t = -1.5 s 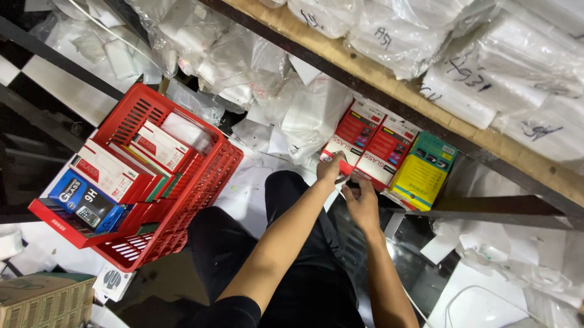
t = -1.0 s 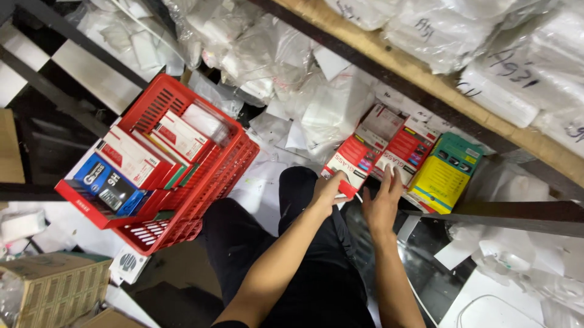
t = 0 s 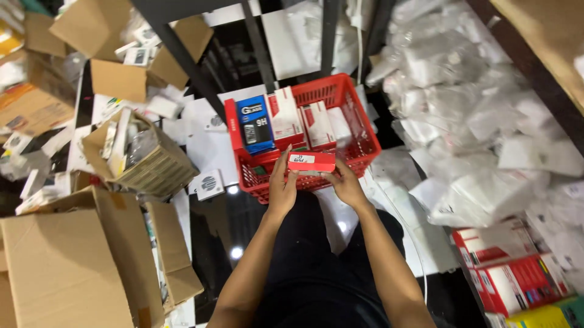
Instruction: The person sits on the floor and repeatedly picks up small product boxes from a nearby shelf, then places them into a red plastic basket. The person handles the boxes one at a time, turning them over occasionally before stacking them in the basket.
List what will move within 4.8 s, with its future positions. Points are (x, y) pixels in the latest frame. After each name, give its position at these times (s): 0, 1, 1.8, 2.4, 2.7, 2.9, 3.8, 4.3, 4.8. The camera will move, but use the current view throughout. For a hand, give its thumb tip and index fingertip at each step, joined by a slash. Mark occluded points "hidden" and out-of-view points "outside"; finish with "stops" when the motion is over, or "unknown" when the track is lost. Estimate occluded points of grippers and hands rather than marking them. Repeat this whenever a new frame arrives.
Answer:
red and white screen protector box: (311, 162) (316, 160) (317, 160) (321, 158) (303, 152) (301, 155) (339, 135) (309, 130) (312, 112)
left hand: (297, 166)/(292, 145) (299, 148)/(301, 140) (302, 148)/(304, 140) (315, 160)/(308, 146) (284, 138)/(279, 137) (284, 130)/(266, 118) (329, 156)/(324, 152) (316, 147)/(316, 155) (309, 151)/(308, 153)
right hand: (321, 174)/(322, 158) (322, 153)/(316, 147) (320, 158)/(317, 148) (321, 156)/(327, 137) (317, 178)/(334, 147) (316, 197)/(326, 156) (347, 145)/(353, 131) (310, 147)/(320, 125) (315, 141)/(319, 121)

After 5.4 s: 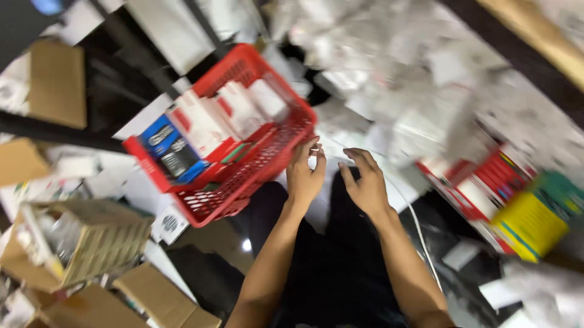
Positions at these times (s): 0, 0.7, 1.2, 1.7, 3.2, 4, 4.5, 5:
red and white screen protector box: (493, 182) (493, 182) (500, 195) (483, 186) (355, 183) (296, 181) (240, 184) (236, 131)
left hand: (322, 154)/(319, 139) (484, 213)/(471, 190) (469, 193)/(459, 187) (451, 188)/(433, 183) (347, 216)/(346, 212) (281, 210)/(269, 190) (237, 200)/(224, 189) (239, 158)/(240, 158)
right hand: (339, 165)/(343, 152) (467, 229)/(516, 219) (474, 228)/(510, 221) (463, 238)/(495, 225) (370, 197)/(365, 198) (294, 204)/(298, 175) (251, 195)/(244, 179) (238, 134)/(247, 131)

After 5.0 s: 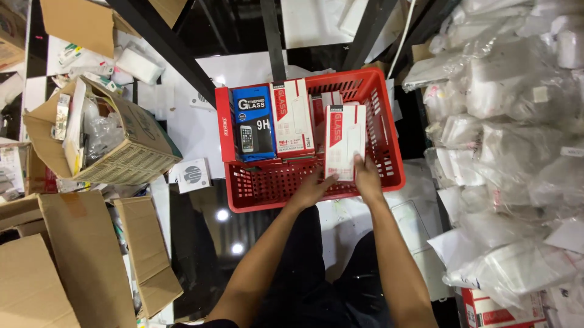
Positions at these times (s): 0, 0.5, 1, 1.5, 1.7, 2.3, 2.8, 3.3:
red and white screen protector box: (345, 142) (331, 136) (329, 125) (346, 112) stops
left hand: (340, 175)/(333, 170) (329, 178)/(325, 183) (328, 178)/(318, 164) (331, 170)/(329, 158) (362, 175)/(363, 163) outside outside outside
right hand: (356, 154)/(358, 152) (323, 164)/(348, 134) (326, 162)/(346, 128) (341, 163)/(359, 141) (376, 181)/(386, 164) outside outside outside

